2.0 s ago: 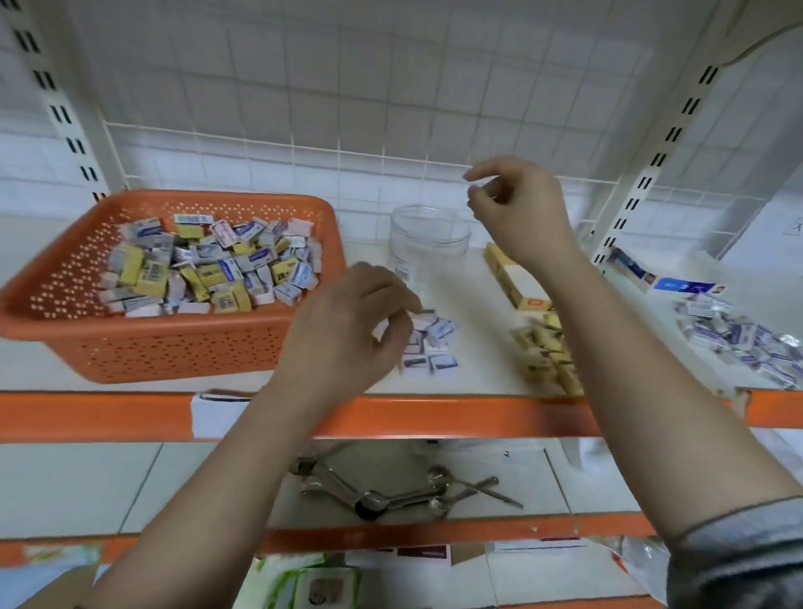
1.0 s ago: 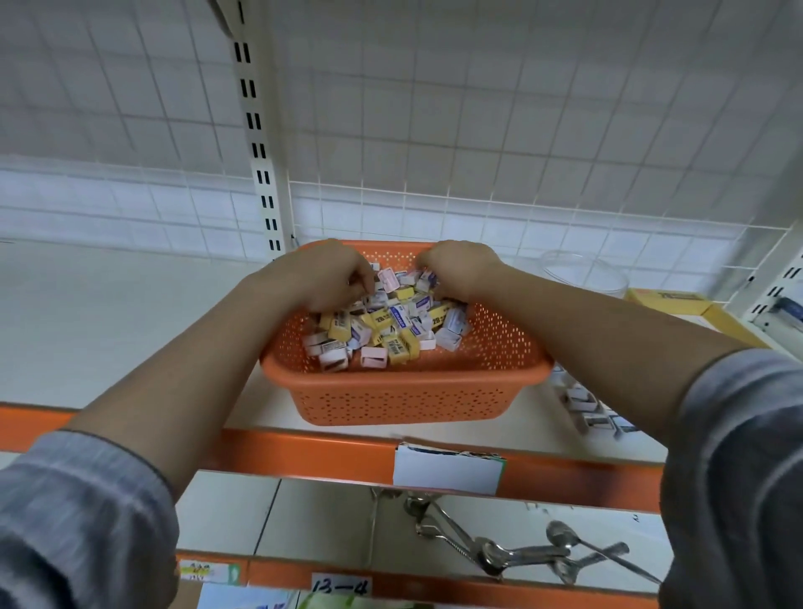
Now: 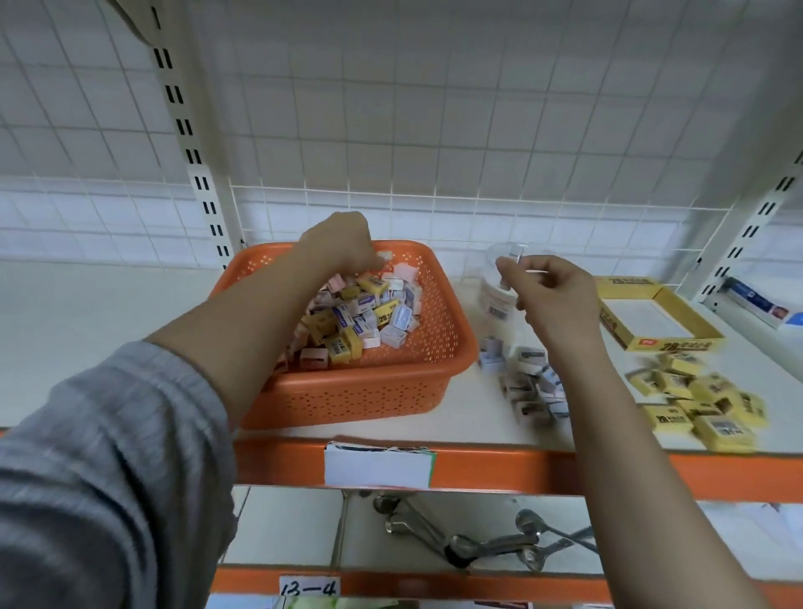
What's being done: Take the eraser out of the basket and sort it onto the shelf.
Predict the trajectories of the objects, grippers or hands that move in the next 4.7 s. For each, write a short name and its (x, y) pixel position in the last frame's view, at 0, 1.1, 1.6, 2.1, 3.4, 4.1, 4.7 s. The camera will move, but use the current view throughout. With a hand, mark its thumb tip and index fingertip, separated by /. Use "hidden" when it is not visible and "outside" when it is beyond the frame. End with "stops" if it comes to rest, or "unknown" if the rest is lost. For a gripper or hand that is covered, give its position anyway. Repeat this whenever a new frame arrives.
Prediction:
white and blue eraser: (509, 261) outside hidden hidden hidden hidden hidden
white and blue eraser: (383, 256) outside hidden hidden hidden hidden hidden
white and blue eraser: hidden hidden hidden hidden (484, 275) outside hidden
white and blue eraser: hidden hidden hidden hidden (350, 305) (762, 336) outside
left hand: (385, 265)/(363, 265) outside (728, 234)/(731, 242) (327, 300)/(337, 294) (347, 318)/(363, 305) (780, 346)/(781, 323) outside
right hand: (504, 258)/(508, 274) outside outside (385, 277)/(384, 268) (480, 265)/(486, 266) outside outside

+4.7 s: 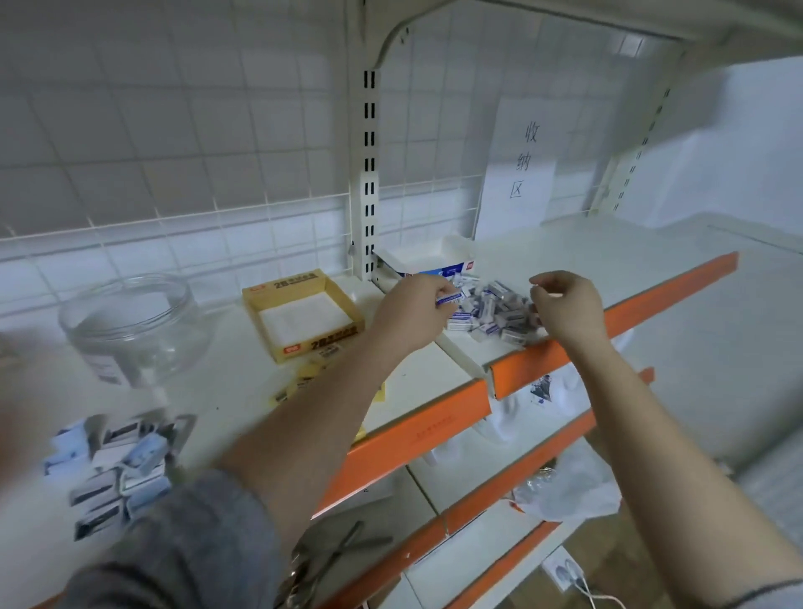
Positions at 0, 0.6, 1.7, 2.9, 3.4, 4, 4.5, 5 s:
white and blue eraser: hidden hidden hidden outside (46, 390) (430, 302) hidden hidden
light blue pencil sharpener: hidden hidden hidden (97, 375) (184, 466) stops
left hand: (453, 298)/(453, 290) (446, 272)/(454, 271) outside outside (9, 393)/(37, 345) (421, 293)/(431, 282) (454, 277)/(455, 285) (257, 280)/(270, 287)
right hand: (538, 290)/(525, 283) (519, 312)/(504, 313) outside (104, 358)/(101, 373) (202, 430)/(194, 442) (497, 338)/(501, 369) (501, 344)/(504, 365) (416, 291)/(409, 320)

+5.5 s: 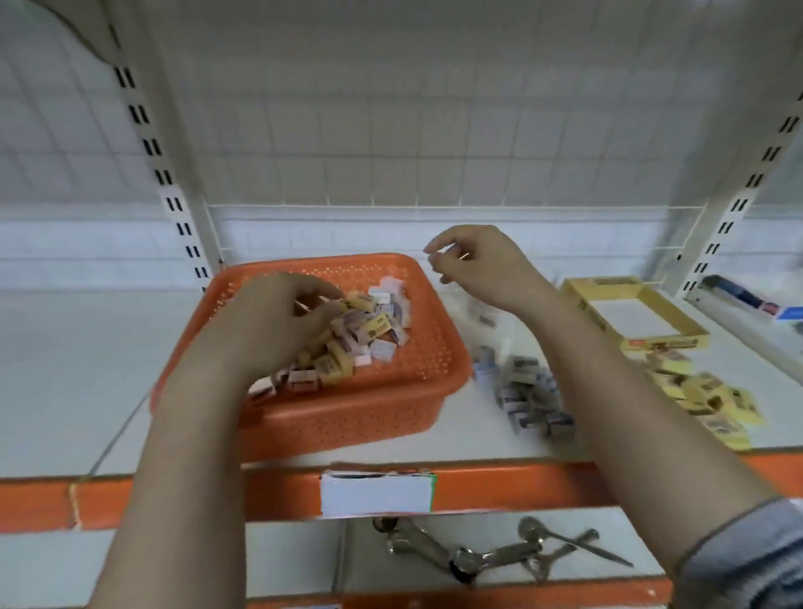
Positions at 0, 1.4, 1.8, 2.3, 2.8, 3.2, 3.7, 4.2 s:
yellow 2B eraser: hidden hidden (343, 309) (464, 276) (563, 304) (724, 326) outside outside
pale lilac pencil sharpener: hidden hidden hidden (587, 326) (556, 382) hidden hidden hidden
left hand: (341, 301)/(350, 294) (344, 367)/(334, 341) (350, 336)/(347, 298) (454, 281)/(477, 246) (553, 310)/(575, 274) (706, 314)/(732, 299) outside (783, 332)/(780, 329)
right hand: (428, 255)/(422, 255) (447, 303)/(462, 313) (462, 300)/(473, 304) (571, 324)/(573, 314) (565, 392)/(570, 369) outside outside outside

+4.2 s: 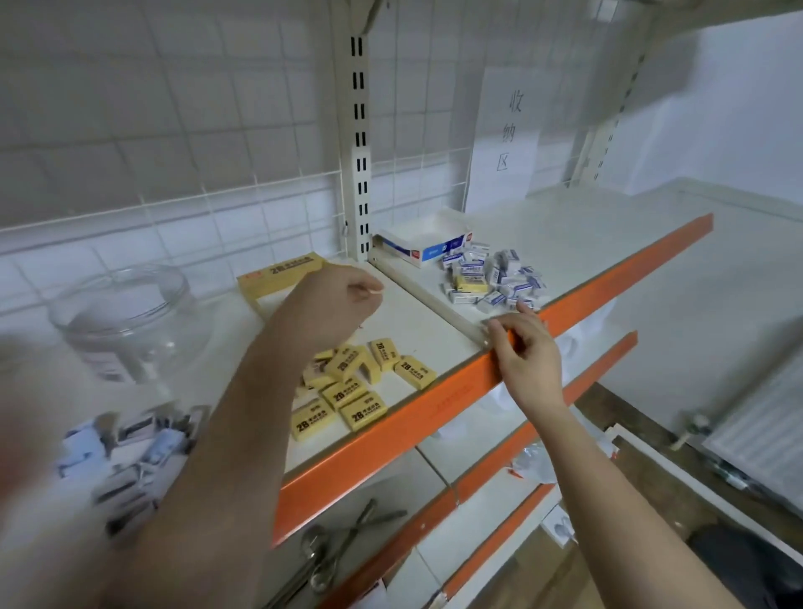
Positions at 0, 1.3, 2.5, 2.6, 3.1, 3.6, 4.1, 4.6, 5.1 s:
yellow 2B eraser: (472, 283) (455, 278) hidden hidden hidden hidden hidden hidden hidden
yellow 2B eraser: hidden hidden hidden hidden hidden outside outside (87, 353) (363, 365)
white and blue eraser: hidden hidden hidden hidden hidden hidden outside outside (153, 414)
left hand: (382, 289)/(388, 284) (338, 366)/(343, 357) outside outside outside outside outside outside (141, 409)/(171, 392)
right hand: (493, 323)/(485, 327) (460, 276)/(469, 284) outside outside outside outside outside (93, 342)/(82, 343) (380, 355)/(367, 365)

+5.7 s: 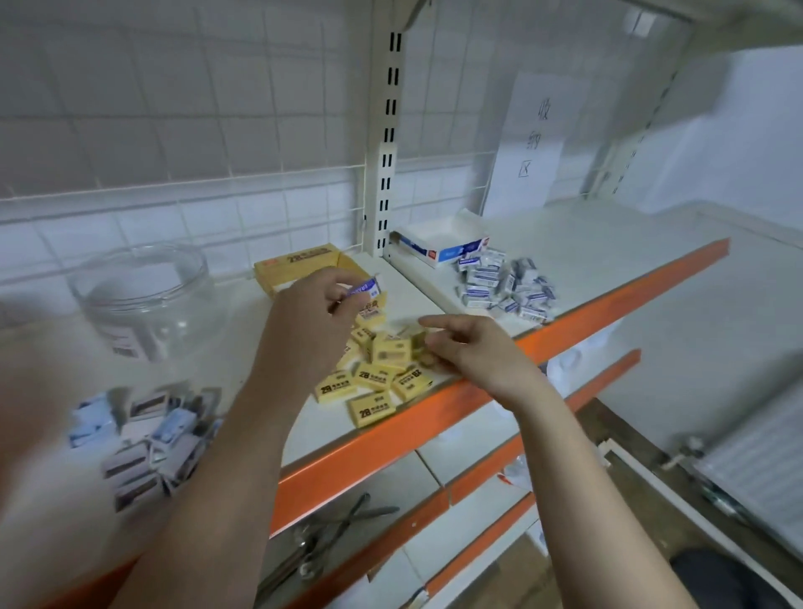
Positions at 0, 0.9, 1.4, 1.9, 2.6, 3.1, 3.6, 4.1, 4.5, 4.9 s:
white and blue eraser: hidden hidden hidden hidden hidden outside outside (437, 324) (502, 311) hidden
yellow 2B eraser: hidden hidden hidden hidden hidden hidden outside (342, 326) (371, 339) hidden
left hand: (364, 287)/(369, 278) (502, 280)/(502, 246) (252, 259)/(264, 222) outside outside outside outside (326, 321)/(349, 286) (365, 324)/(380, 318) (309, 308)/(330, 305)
right hand: (432, 336)/(418, 323) (529, 333)/(513, 330) (398, 261)/(379, 247) outside outside outside outside (437, 326)/(441, 312) (506, 309)/(509, 301) (477, 236)/(469, 233)

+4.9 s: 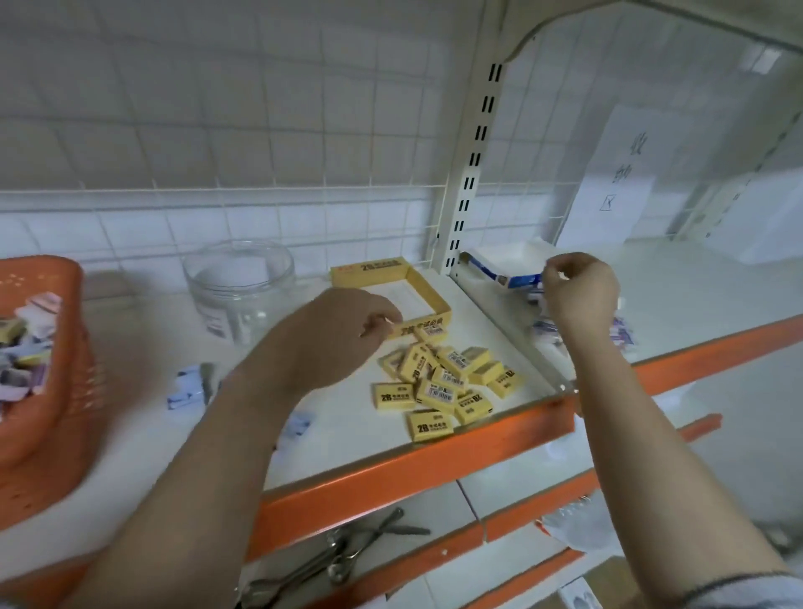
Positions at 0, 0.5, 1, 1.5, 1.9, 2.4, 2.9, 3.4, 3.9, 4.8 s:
pink pencil sharpener: hidden hidden hidden outside (191, 351) (205, 374) (218, 396) stops
pink pencil sharpener: hidden hidden hidden hidden (54, 306) (144, 366) (217, 415) stops
white and blue eraser: hidden hidden hidden hidden hidden hidden hidden hidden outside (203, 323)
left hand: (386, 317)/(404, 317) outside outside outside (23, 322)/(47, 277) (212, 408)/(254, 382) outside outside outside outside/(33, 314)
right hand: (556, 267)/(548, 263) (96, 266)/(82, 269) (45, 303)/(19, 306) outside (224, 342)/(228, 330) (309, 326)/(292, 321) (20, 270)/(11, 272) (63, 323)/(41, 320) outside (223, 318)/(200, 309)

